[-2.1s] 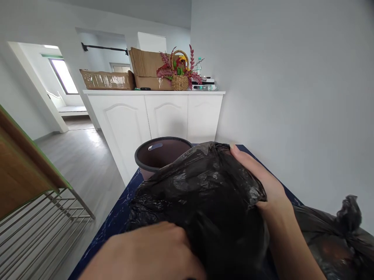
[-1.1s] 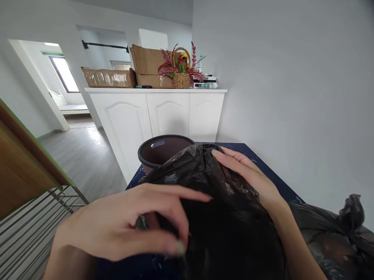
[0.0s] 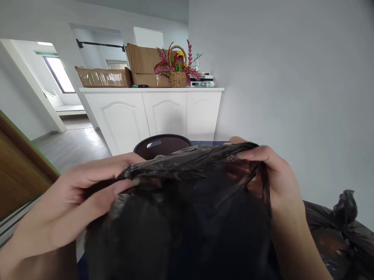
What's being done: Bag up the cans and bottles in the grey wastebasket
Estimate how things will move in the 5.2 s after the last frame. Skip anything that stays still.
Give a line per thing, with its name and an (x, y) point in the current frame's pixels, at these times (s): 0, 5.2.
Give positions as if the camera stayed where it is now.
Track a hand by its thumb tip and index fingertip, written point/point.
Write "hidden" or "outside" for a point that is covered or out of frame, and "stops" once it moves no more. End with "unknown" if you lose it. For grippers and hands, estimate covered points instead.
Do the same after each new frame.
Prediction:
black bin liner: (184, 206) (160, 195)
left hand: (119, 191)/(139, 184) (87, 169)/(72, 193)
right hand: (237, 152)/(246, 158) (194, 236)/(153, 184)

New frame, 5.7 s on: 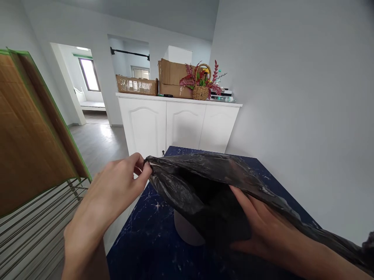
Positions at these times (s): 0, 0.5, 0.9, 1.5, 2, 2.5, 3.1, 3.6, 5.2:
grey wastebasket: (190, 226) (190, 226) (190, 226) (190, 226) (190, 226) (206, 216) (277, 194) (297, 196) (297, 196)
black bin liner: (210, 198) (208, 194) (206, 191) (207, 193) (206, 197) (207, 196) (279, 181) (306, 185) (306, 185)
left hand: (149, 166)/(141, 176) (159, 163)/(155, 170) (164, 176)/(163, 179) (170, 179)/(172, 178) (167, 182)/(169, 177) (167, 198)/(169, 193) (174, 186)/(169, 185) (186, 188)/(183, 185) (180, 200)/(182, 191)
right hand: (231, 232)/(229, 182) (234, 200)/(239, 167) (232, 168)/(214, 171) (234, 243)/(223, 233) (240, 246)/(228, 234) (226, 212)/(230, 207) (292, 179)/(301, 184) (306, 209)/(300, 183) (215, 214)/(214, 200)

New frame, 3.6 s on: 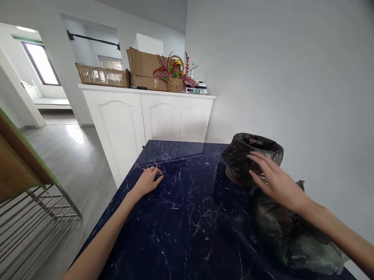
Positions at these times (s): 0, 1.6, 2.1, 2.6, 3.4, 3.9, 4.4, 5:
black plastic bag of recyclables: (292, 232) (292, 232) (292, 232) (292, 232) (200, 201) (181, 194) (173, 199) (171, 198)
left hand: (163, 178)/(161, 175) (158, 189)/(160, 181) (158, 188)/(159, 181) (158, 188)/(159, 181) (159, 190)/(160, 182) (163, 186)/(168, 187) (161, 182)/(160, 173) (161, 184)/(163, 176)
right hand: (251, 174)/(247, 156) (189, 196)/(190, 185) (190, 197)/(191, 186) unknown

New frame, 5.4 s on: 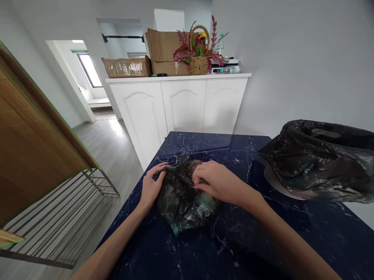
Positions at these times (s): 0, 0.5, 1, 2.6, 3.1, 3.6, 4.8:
black plastic bag of recyclables: (186, 201) (187, 200) (188, 196) (184, 228) (185, 225) (196, 216) (193, 210)
clear bottle with teal cap: hidden hidden hidden (166, 222) (166, 222) (162, 217) (145, 164)
clear bottle with teal cap: hidden hidden hidden hidden (183, 235) (183, 235) (205, 217)
left hand: (166, 170)/(169, 167) (171, 176)/(173, 164) (149, 162)/(151, 163) (151, 227)/(150, 236) (169, 214)/(166, 212) (169, 206)/(166, 197) (157, 176)/(145, 161)
right hand: (195, 185)/(200, 189) (200, 191)/(190, 175) (207, 187)/(211, 184) (196, 223)/(194, 224) (208, 232)/(193, 222) (208, 217)/(200, 209) (214, 213)/(201, 203)

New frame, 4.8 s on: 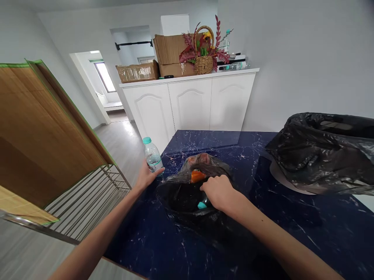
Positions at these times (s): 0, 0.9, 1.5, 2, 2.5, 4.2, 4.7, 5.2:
black plastic bag of recyclables: (196, 198) (197, 219) stops
clear bottle with teal cap: (206, 203) (181, 195) (134, 175) (137, 172) (142, 170) stops
orange soda can: (198, 177) (192, 177) (190, 177) (191, 176) (191, 192) (129, 191) (136, 188) (137, 189)
orange soda can: (200, 161) hidden hidden hidden hidden hidden hidden (202, 175)
left hand: (165, 168)/(154, 156) (190, 206)/(180, 176) (147, 174)/(134, 167) (150, 171)/(138, 165) (124, 182)/(110, 178) (137, 190)/(128, 183) (144, 195)/(125, 180) (134, 202)/(107, 197)
right hand: (214, 200)/(203, 192) (182, 197)/(188, 186) (200, 184)/(191, 178) (201, 182)/(190, 172) (194, 209)/(185, 188) unknown

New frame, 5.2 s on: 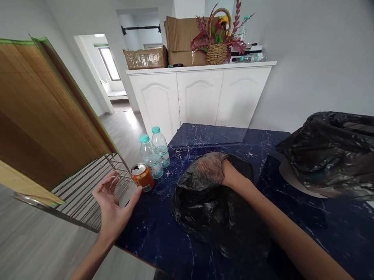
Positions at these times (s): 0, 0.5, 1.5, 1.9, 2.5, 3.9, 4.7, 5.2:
black plastic bag of recyclables: (213, 204) (213, 204) (213, 204) (213, 204) (213, 204) outside (243, 232) (233, 223)
orange soda can: (209, 168) (215, 205) (122, 199) (126, 194) stops
left hand: (141, 190)/(114, 183) (186, 242)/(188, 214) (137, 210)/(125, 201) (138, 202)/(124, 197) (134, 208)/(107, 196) (201, 277)/(208, 264) (200, 194)/(199, 180) (184, 211)/(182, 190)
right hand: (204, 171)/(201, 170) (225, 226)/(194, 196) (198, 227)/(185, 196) (203, 225)/(190, 200) (224, 194)/(214, 186) outside/(355, 248) (259, 233)/(246, 208) outside/(211, 258)

